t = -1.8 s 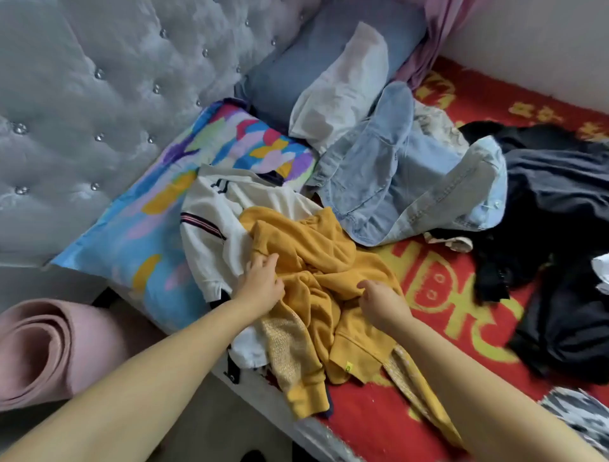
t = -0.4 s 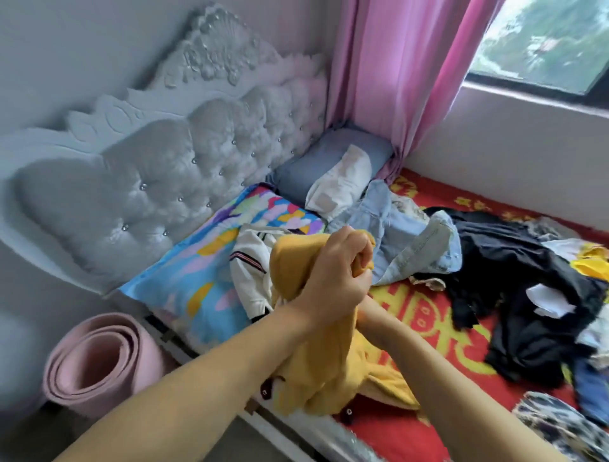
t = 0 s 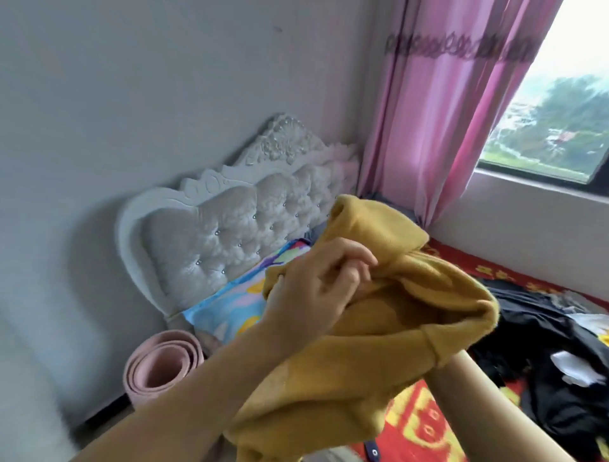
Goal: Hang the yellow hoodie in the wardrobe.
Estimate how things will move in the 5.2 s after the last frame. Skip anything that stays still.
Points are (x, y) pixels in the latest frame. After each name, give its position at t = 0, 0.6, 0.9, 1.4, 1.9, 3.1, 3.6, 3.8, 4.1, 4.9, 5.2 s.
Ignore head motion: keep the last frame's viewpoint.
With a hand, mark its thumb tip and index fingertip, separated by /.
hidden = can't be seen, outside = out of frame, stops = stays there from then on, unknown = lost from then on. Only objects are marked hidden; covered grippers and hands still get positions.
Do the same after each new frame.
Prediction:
yellow hoodie: (366, 333) outside outside hidden hidden hidden hidden hidden hidden hidden hidden
left hand: (351, 257)/(372, 255) outside unknown

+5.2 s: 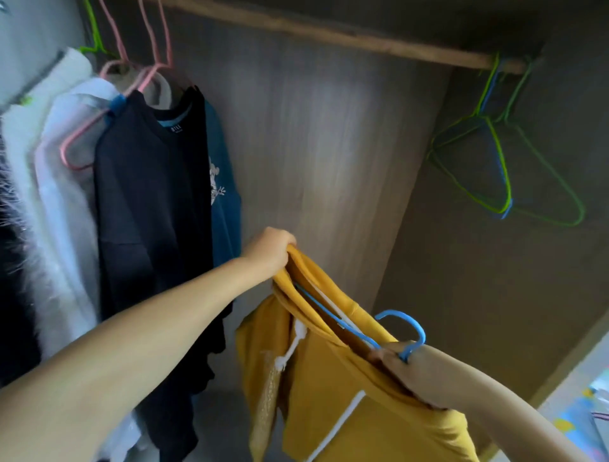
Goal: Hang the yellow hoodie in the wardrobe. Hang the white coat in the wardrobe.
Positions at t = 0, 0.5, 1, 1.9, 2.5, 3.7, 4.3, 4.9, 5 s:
yellow hoodie: (347, 400) (377, 414) (377, 384) (295, 348) (226, 207) (150, 233) (150, 233) hidden hidden
blue hanger: (371, 343) (384, 333) (405, 303) (334, 233) (219, 38) (124, 49) hidden hidden hidden
left hand: (276, 246)/(290, 253) (322, 290)/(320, 267) (247, 257)/(256, 265) (340, 280)/(319, 295) (231, 80)/(226, 88) (184, 147)/(202, 124) (540, 402)/(559, 392) outside outside
right hand: (373, 342)/(360, 356) (386, 330)/(383, 358) (406, 295)/(394, 321) (320, 224)/(318, 218) (212, 51)/(212, 50) (222, 143)/(224, 122) (570, 416)/(545, 394) outside outside

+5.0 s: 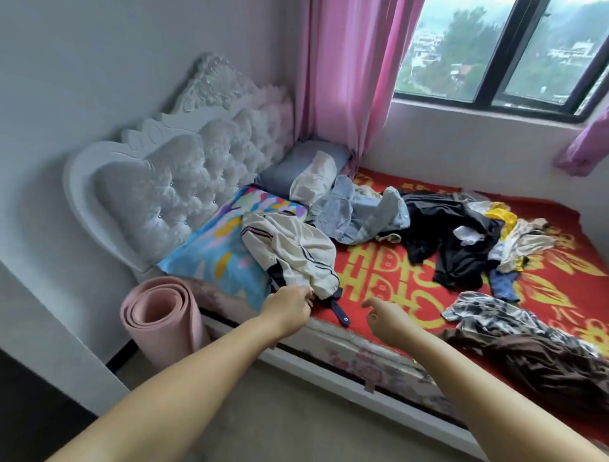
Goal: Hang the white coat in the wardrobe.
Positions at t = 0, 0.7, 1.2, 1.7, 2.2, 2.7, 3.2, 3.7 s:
white coat with navy stripes: (293, 252) (293, 252) (293, 252) (291, 265) (292, 248) (305, 234) (332, 229) (301, 269)
left hand: (305, 299)/(310, 293) (281, 230)/(284, 232) (263, 223)/(263, 224) (259, 227)/(242, 224) (278, 214)/(284, 212) (292, 196)/(295, 189) (291, 173)/(296, 172) (250, 183)/(258, 174)
right hand: (371, 312)/(361, 303) (328, 239)/(323, 239) (303, 223)/(298, 226) (273, 222)/(274, 217) (284, 210)/(280, 205) (305, 164)/(291, 169) (352, 176)/(339, 174) (348, 202)/(340, 206)

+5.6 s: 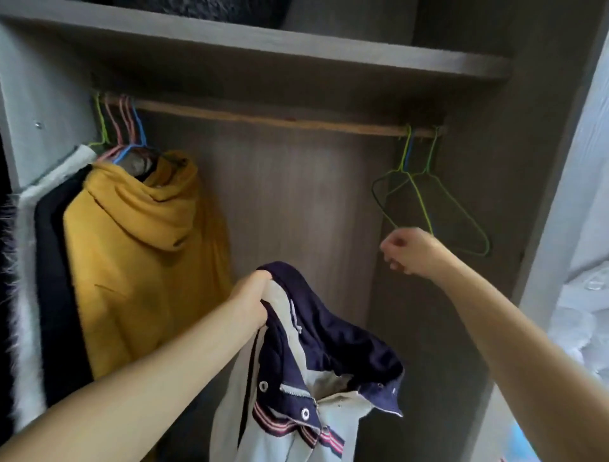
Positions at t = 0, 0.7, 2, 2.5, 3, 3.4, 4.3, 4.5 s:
white coat with navy stripes: (300, 391) (309, 332) (274, 421) (308, 426) (324, 430) (316, 406) (166, 236) (171, 240)
lime green hanger: (402, 200) (394, 183) (276, 321) (317, 325) (353, 329) (340, 305) (151, 123) (148, 136)
left hand: (272, 277)/(280, 282) (286, 250)/(290, 250) (247, 288)/(255, 281) (298, 290)/(288, 289) (349, 288)/(327, 289) (327, 295)/(323, 315) (181, 162)/(171, 158) (158, 173)/(155, 164)
right hand: (381, 244)/(381, 252) (399, 161)/(402, 158) (307, 317)/(294, 346) unknown

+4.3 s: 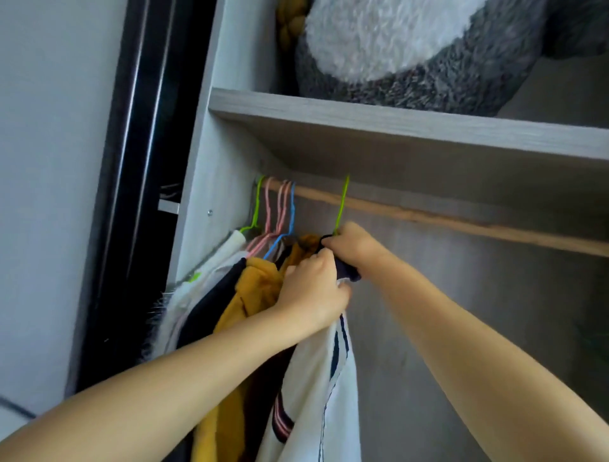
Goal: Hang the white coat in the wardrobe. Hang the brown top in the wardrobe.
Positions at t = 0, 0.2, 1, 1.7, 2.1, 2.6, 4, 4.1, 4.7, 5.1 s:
white coat with navy stripes: (319, 391) (300, 378) (265, 393) stops
lime green hanger: (337, 231) (313, 239) (310, 243) stops
left hand: (344, 273)/(334, 267) (304, 275)/(301, 262) (456, 456)/(461, 423) unknown
right hand: (324, 242)/(328, 251) (302, 250)/(305, 261) (463, 417)/(450, 375) unknown

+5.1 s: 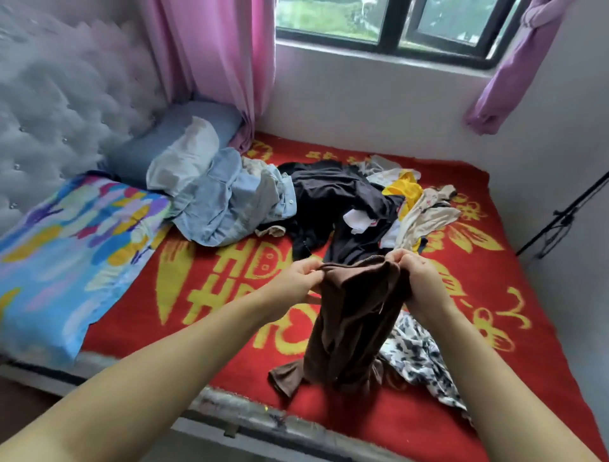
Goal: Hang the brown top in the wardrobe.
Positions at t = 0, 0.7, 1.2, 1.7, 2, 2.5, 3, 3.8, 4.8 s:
brown top: (352, 324) (242, 328) outside hidden hidden hidden hidden hidden hidden
left hand: (324, 275)/(336, 279) (161, 308)/(160, 295) unknown
right hand: (394, 269)/(388, 269) (260, 236)/(246, 244) outside unknown

